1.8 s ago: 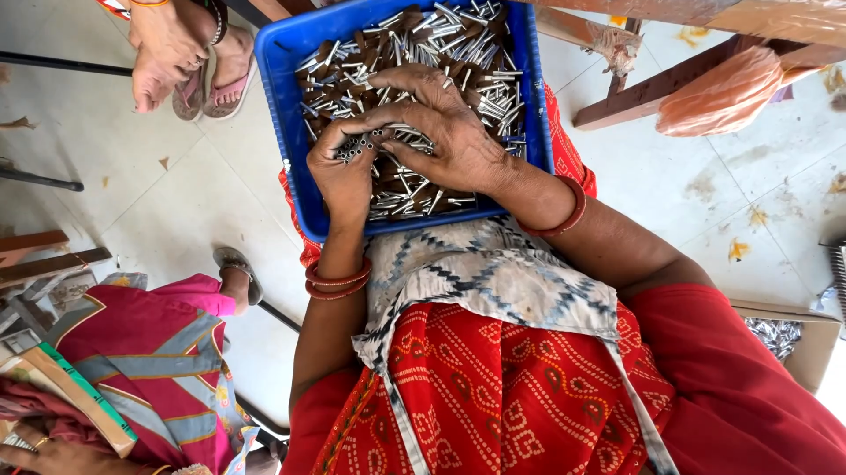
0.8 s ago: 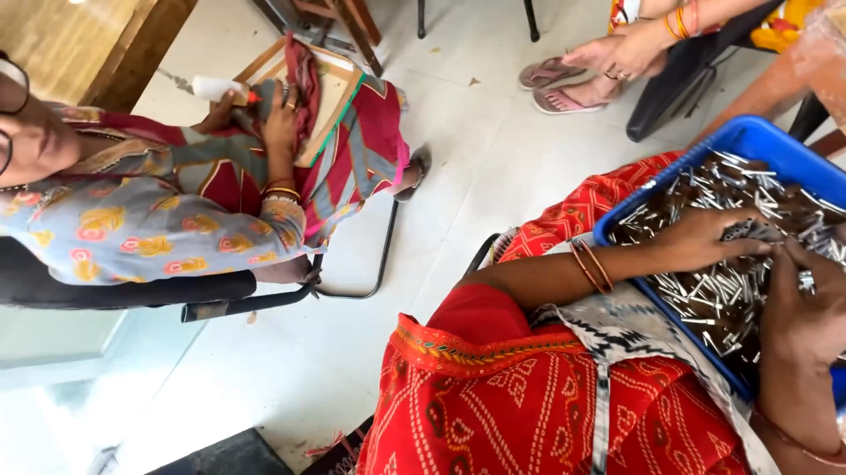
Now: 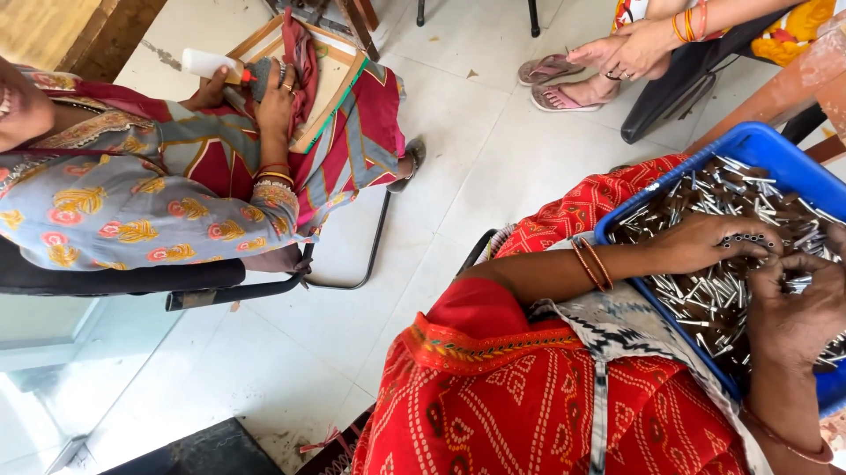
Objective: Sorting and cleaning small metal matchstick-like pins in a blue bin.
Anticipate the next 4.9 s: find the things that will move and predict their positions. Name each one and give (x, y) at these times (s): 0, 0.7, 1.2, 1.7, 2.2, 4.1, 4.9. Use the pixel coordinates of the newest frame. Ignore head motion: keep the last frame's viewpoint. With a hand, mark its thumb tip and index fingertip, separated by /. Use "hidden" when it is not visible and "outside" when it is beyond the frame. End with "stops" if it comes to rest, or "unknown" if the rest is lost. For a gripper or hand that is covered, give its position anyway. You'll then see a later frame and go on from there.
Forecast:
left hand: (755, 254)/(779, 239) (773, 248)/(788, 234) (763, 254)/(786, 244) (738, 244)/(763, 228) (345, 177)/(354, 182) (759, 270)/(789, 244) (721, 246)/(734, 252)
right hand: (768, 266)/(797, 257) (784, 272)/(797, 259) (776, 266)/(790, 265) (808, 264)/(843, 254) (625, 257)/(668, 211) (738, 269)/(763, 233) (800, 279)/(810, 261)

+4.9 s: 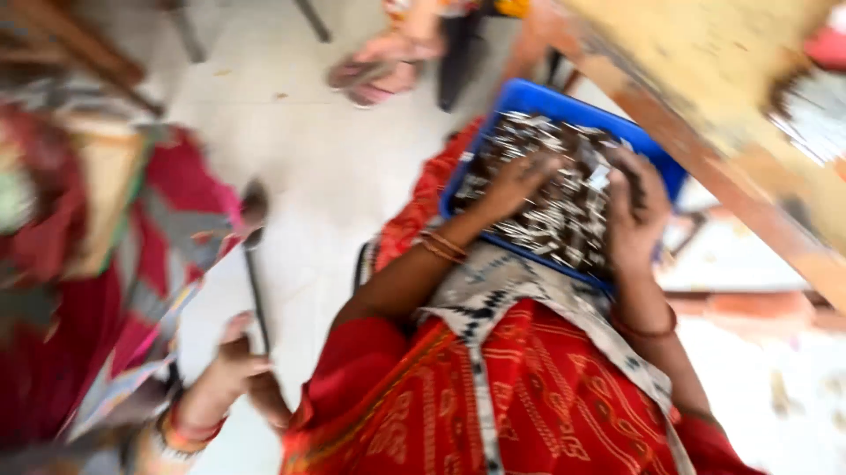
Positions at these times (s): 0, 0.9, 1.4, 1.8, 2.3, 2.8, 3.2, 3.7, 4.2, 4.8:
bundle of metal pins with brown bristles: hidden (562, 194) (569, 192) (574, 183) (567, 179) (563, 187) (576, 190) (576, 191) (588, 201) (586, 200)
left hand: (556, 166)/(569, 166) (559, 201)/(590, 161) (576, 196)/(606, 143) (575, 195)/(593, 167) (581, 191)/(583, 180) (582, 195)/(584, 185) (583, 199)/(598, 189) (588, 190)/(596, 186) (594, 203)/(604, 195) (588, 208)/(600, 194)
right hand: (613, 175)/(614, 157) (560, 214)/(578, 186) (567, 208)/(581, 190) (589, 195)/(605, 182) (601, 191)/(615, 180) (601, 197)/(609, 189) (601, 204)/(608, 203) (631, 198)/(642, 196) (611, 212)/(624, 193) (611, 210)/(613, 208)

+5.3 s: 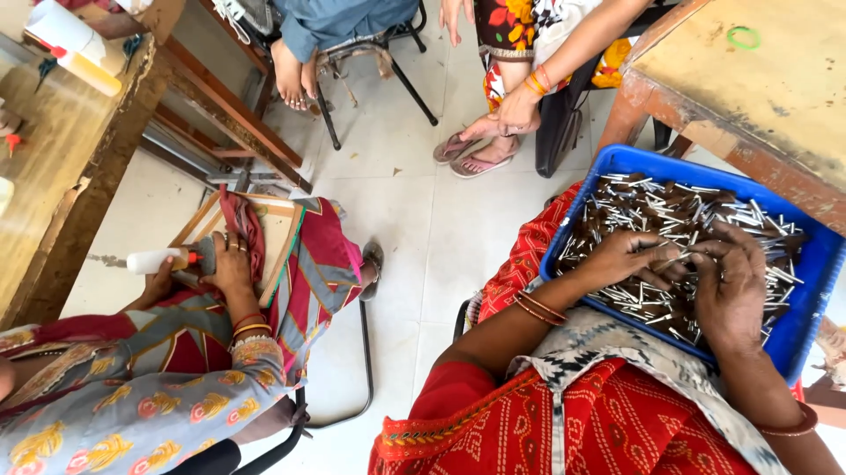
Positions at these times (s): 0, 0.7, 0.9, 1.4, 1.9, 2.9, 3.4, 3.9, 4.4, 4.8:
bundle of metal pins with brown bristles: (657, 249) (663, 252) (679, 256) (675, 242) (738, 215) outside outside outside outside outside
left hand: (674, 250)/(688, 252) (685, 264)/(690, 251) (696, 267)/(705, 255) (678, 260)/(694, 244) (640, 250)/(659, 250) outside outside (834, 242)/outside (843, 248)/outside (823, 235)/outside
right hand: (702, 256)/(706, 252) (705, 260)/(731, 235) (732, 271)/(775, 245) (705, 258)/(707, 239) (735, 269)/(744, 252) outside outside outside outside outside

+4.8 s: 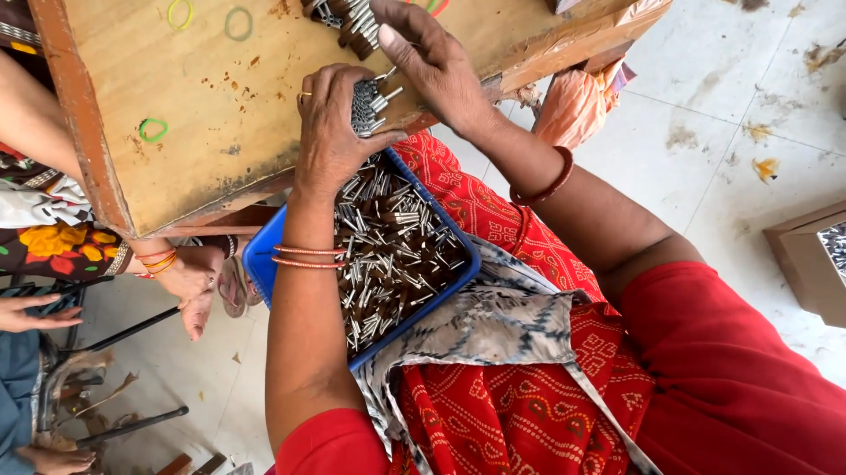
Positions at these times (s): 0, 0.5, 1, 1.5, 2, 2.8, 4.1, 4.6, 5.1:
bundle of metal pins with brown bristles: (369, 107) (374, 116) (374, 144) (281, 196) (392, 210) hidden hidden hidden (316, 178)
left hand: (403, 136)/(367, 71) (402, 135)/(373, 89) (376, 140)/(379, 116) (297, 178)/(295, 167) (409, 216)/(400, 190) (423, 205)/(413, 174) (392, 208)/(381, 180) (330, 210)/(344, 181) (328, 208)/(321, 170)
right hand: (384, 49)/(374, 16) (400, 75)/(376, 52) (412, 50)/(411, 43) (429, 34)/(443, 15) (387, 303)/(330, 264) (405, 270)/(351, 251) (390, 268)/(334, 255) (325, 205)/(323, 186) (324, 222)/(303, 207)

